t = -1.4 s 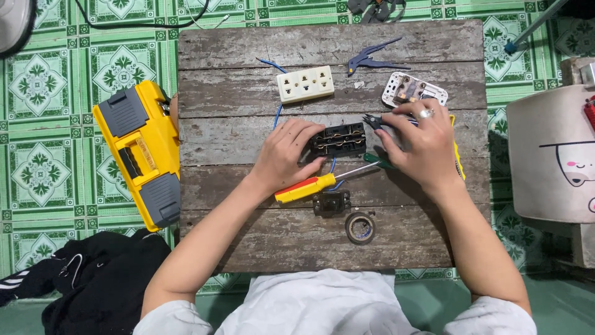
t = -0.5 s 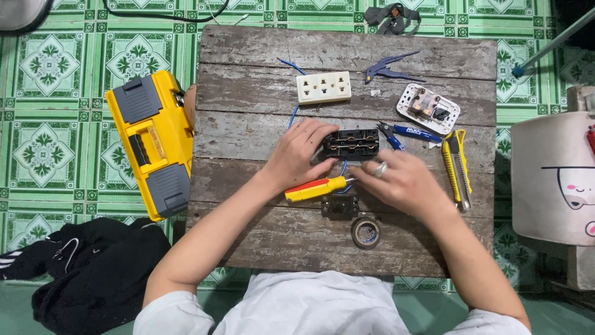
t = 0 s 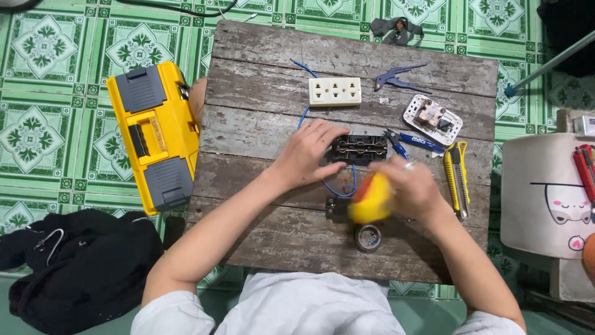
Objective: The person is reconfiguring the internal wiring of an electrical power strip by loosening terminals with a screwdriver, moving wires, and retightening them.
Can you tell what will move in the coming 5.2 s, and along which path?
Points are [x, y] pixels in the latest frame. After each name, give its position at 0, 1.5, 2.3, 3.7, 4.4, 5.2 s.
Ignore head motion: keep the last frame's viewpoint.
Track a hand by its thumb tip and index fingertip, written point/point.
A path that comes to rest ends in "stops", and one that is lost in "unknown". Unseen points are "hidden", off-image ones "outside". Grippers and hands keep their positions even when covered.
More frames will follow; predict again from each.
yellow and red screwdriver: [377, 194] [371, 120] [358, 127] hidden [346, 141] [359, 130]
left hand: [344, 162]/[349, 130] [345, 159]/[346, 141] [343, 158]/[342, 141] [349, 148]/[344, 146] [344, 146]/[337, 145] [346, 149]/[349, 138]
right hand: [382, 179]/[374, 165] [351, 128]/[363, 102] [344, 132]/[354, 111] [340, 116]/[319, 127] [326, 165]/[331, 135] [365, 131]/[347, 98]

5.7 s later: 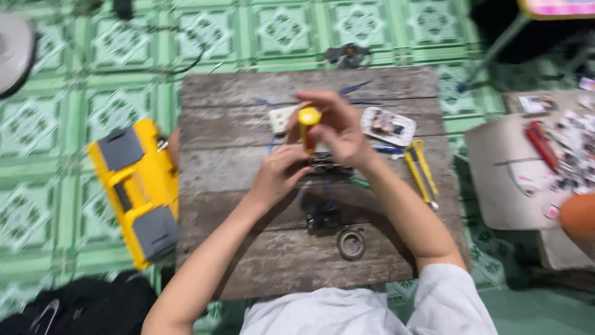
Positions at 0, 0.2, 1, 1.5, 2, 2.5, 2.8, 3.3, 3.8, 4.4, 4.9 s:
yellow and red screwdriver: [309, 134] [305, 136] [306, 130] [314, 119] [343, 128] [343, 114] [337, 117] [326, 123] [299, 148] [313, 136] [315, 142]
black power strip base: [325, 166] hidden hidden hidden hidden [315, 159] stops
right hand: [307, 129]/[296, 90] [295, 150]/[294, 126] [316, 140]/[310, 122] [317, 138]/[314, 117] [319, 138]/[307, 126] [324, 136]/[322, 110] [319, 138]/[318, 113] [310, 143]/[307, 122] [300, 156]/[300, 155] [310, 153]/[307, 156] [307, 153]/[310, 159]

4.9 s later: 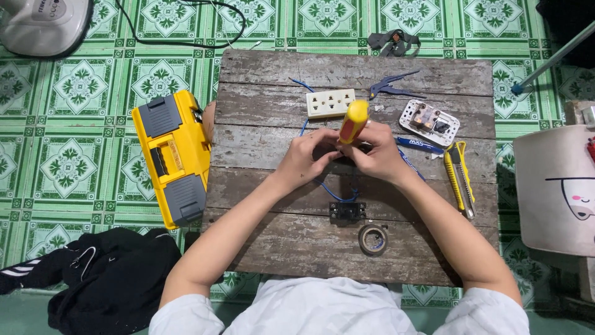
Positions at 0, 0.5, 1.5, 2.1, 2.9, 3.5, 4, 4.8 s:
yellow and red screwdriver: [350, 131] [355, 121] [348, 122] [353, 131] [338, 124] [347, 126] [346, 131] [342, 134]
right hand: [340, 141]/[342, 148] [344, 139]/[338, 141] [341, 141]/[338, 146] [345, 142]/[341, 144] [337, 144]/[333, 138] [339, 142]/[337, 137] [342, 143]/[343, 138] [345, 145]/[341, 143]

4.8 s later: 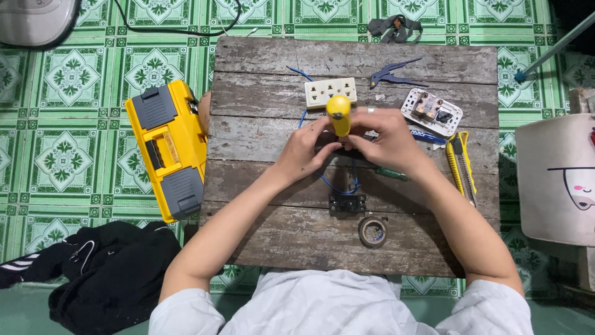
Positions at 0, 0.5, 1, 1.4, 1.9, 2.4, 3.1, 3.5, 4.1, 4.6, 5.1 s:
yellow and red screwdriver: [341, 124] [365, 98] [361, 100] [360, 105] [358, 108] [355, 116] [351, 123] [334, 121] [436, 122] [428, 116] [401, 123]
black power strip base: [346, 145] [347, 144] [344, 146] [343, 146] [342, 145] [344, 144] [350, 142] [353, 140] [366, 145] [371, 146] [363, 146]
left hand: [340, 144]/[338, 126] [340, 143]/[344, 128] [339, 145]/[342, 128] [339, 144]/[343, 126] [339, 143]/[344, 127] [340, 143]/[343, 127] [343, 141]/[342, 136] [344, 141]/[345, 136] [346, 140]/[343, 139] [351, 137]/[355, 135] [336, 124]/[339, 116]
right hand: [344, 136]/[340, 134] [356, 118]/[351, 115] [350, 117]/[348, 115] [349, 118]/[347, 115] [348, 120]/[345, 119] [344, 126]/[345, 127] [341, 137]/[346, 136] [346, 133]/[339, 128] [417, 142]/[422, 134] [427, 138]/[429, 131] [415, 143]/[414, 136]

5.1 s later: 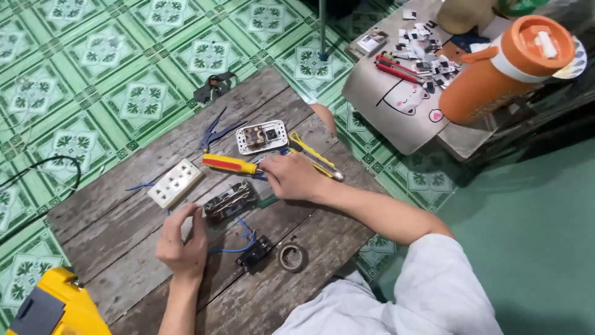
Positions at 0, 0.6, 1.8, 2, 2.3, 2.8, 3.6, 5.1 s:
yellow and red screwdriver: [246, 167] [258, 169] [256, 170] [254, 169] [255, 169] [256, 169] [256, 168] [251, 160]
left hand: [197, 210]/[190, 205] [208, 210]/[203, 206] [198, 214]/[192, 201] [201, 216]/[199, 201] [201, 217]/[197, 201] [201, 223]/[195, 201] [233, 220]/[222, 203] [233, 209]/[232, 208]
right hand: [269, 171]/[264, 168] [274, 179]/[267, 172] [272, 179]/[267, 172] [273, 180]/[267, 172] [273, 179]/[267, 171] [272, 178]/[267, 171] [272, 179]/[268, 172] [248, 202]/[243, 198]

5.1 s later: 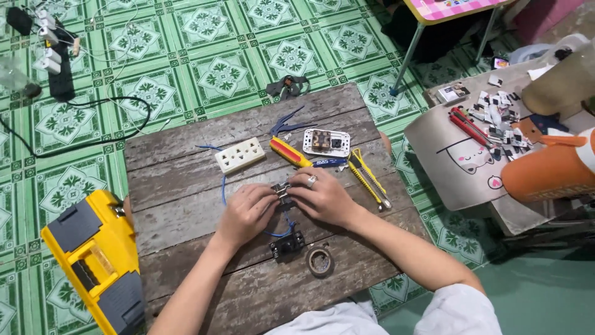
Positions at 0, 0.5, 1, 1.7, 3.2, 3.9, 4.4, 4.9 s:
left hand: [277, 198]/[277, 197] [278, 195]/[277, 192] [273, 199]/[271, 197] [263, 231]/[260, 227] [270, 202]/[272, 192] [269, 193]/[270, 193] [263, 192]/[265, 191] [266, 202]/[268, 198]

